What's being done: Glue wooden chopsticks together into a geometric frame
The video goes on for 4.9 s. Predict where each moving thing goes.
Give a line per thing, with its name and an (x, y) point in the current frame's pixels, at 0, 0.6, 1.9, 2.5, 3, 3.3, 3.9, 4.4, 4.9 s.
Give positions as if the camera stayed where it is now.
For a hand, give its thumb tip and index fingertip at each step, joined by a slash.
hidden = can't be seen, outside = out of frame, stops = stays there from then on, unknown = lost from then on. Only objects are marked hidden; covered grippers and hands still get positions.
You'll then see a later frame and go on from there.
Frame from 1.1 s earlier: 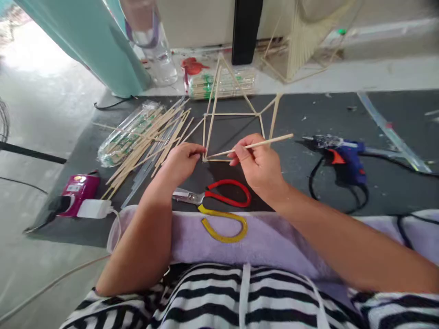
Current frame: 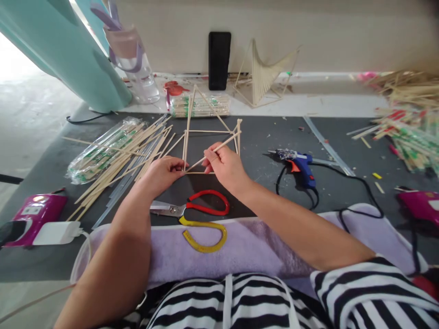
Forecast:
single wooden chopstick: (212, 153) (212, 146) (214, 148) (146, 112) (128, 120) (138, 123) (161, 137) (148, 137) (150, 139)
blue hot glue gun: (296, 162) (296, 162) (296, 162) (296, 162) (296, 162) (300, 161) (325, 148) (251, 176) (245, 178)
left hand: (184, 172)/(188, 168) (185, 173)/(187, 168) (191, 166)/(198, 163) (180, 157)/(181, 167) (178, 154)/(174, 156) (183, 156)/(178, 158) (187, 156)/(186, 162) (176, 151)/(176, 157) (178, 153)/(178, 158)
right hand: (204, 149)/(207, 155) (200, 145)/(205, 151) (198, 154)/(200, 158) (215, 175)/(212, 171) (257, 188)/(251, 187) (305, 175)/(310, 168) (300, 185)/(298, 161) (241, 196)/(237, 180) (239, 198)/(234, 182)

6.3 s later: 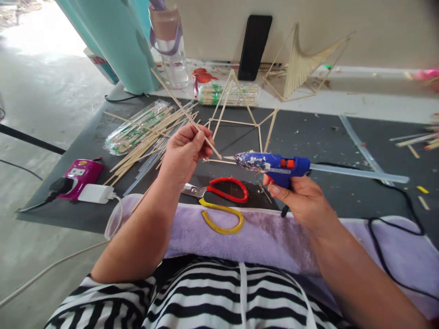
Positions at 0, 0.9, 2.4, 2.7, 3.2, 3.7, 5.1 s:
single wooden chopstick: (187, 113) (188, 112) (256, 128) (254, 126) (249, 130) stops
blue hot glue gun: (276, 168) (331, 152) (308, 164) stops
left hand: (209, 129)/(209, 134) (206, 128)/(209, 131) (205, 147)/(211, 145) (203, 156)/(208, 155) (211, 154)/(208, 159) (212, 155)/(211, 159) (212, 156)/(212, 160)
right hand: (266, 185)/(264, 179) (316, 176)/(308, 169) (234, 130)/(238, 140) (236, 125)/(234, 127) (233, 129)/(232, 132) (234, 129)/(233, 131) (231, 133)/(232, 140)

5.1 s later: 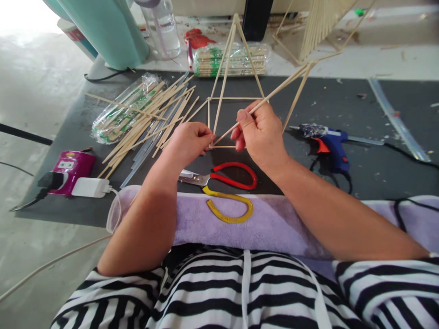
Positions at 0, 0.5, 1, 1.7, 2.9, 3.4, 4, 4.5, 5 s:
single wooden chopstick: (260, 105) (260, 105) (259, 108) (259, 107) (255, 110) (253, 108) (253, 108) (250, 105) (250, 104)
left hand: (213, 138)/(214, 143) (213, 138)/(214, 144) (210, 151)/(212, 146) (212, 151)/(211, 151) (214, 151)/(213, 147) (215, 151)/(212, 147) (212, 150)/(214, 146) (210, 148)/(212, 146) (208, 148)/(211, 146)
right hand: (237, 107)/(237, 117) (239, 110)/(233, 112) (241, 111)/(231, 111) (235, 108)/(232, 115) (233, 110)/(237, 123) (232, 107)/(230, 116) (236, 107)/(232, 125) (220, 123)/(222, 134) (223, 120)/(223, 131)

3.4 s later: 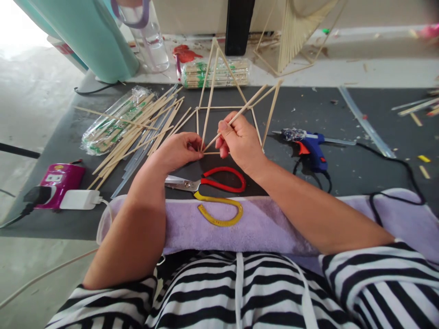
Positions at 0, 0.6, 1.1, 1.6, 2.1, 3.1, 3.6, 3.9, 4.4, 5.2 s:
single wooden chopstick: (235, 118) (235, 118) (232, 115) (233, 114) (231, 112) (230, 114) (235, 110) (235, 111) (233, 111) (226, 116)
right hand: (215, 118)/(216, 125) (219, 118)/(217, 133) (206, 132)/(209, 141) (209, 129)/(211, 139) (205, 131)/(211, 141) (208, 129)/(211, 140) (207, 131)/(212, 141) stops

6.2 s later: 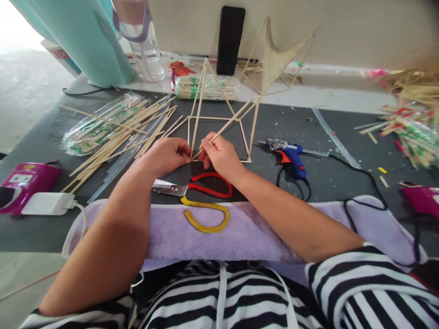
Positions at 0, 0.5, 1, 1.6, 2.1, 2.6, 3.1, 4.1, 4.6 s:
single wooden chopstick: (222, 129) (225, 127) (227, 126) (231, 121) (228, 124) stops
left hand: (189, 160)/(190, 159) (189, 161)/(190, 158) (190, 161)/(191, 158) (197, 158)/(195, 156) (196, 158)/(194, 155) (196, 157)/(194, 155) (195, 158)/(194, 156) (191, 156)/(195, 153) (182, 148)/(181, 155)

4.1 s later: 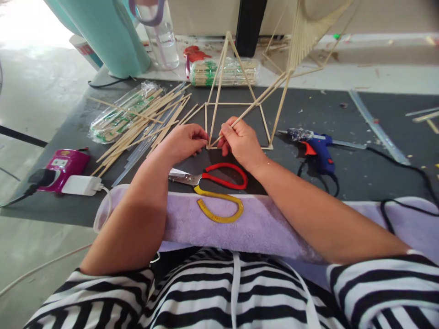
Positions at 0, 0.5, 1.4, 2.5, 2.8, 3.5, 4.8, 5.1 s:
single wooden chopstick: (248, 109) (247, 110) (243, 112) (245, 112) (240, 114) stops
left hand: (204, 145)/(209, 142) (195, 137)/(194, 144) (210, 146)/(202, 143) (208, 146)/(201, 143) (209, 145)/(201, 143) (204, 148)/(201, 145) (206, 150)/(195, 144) (205, 150)/(192, 142)

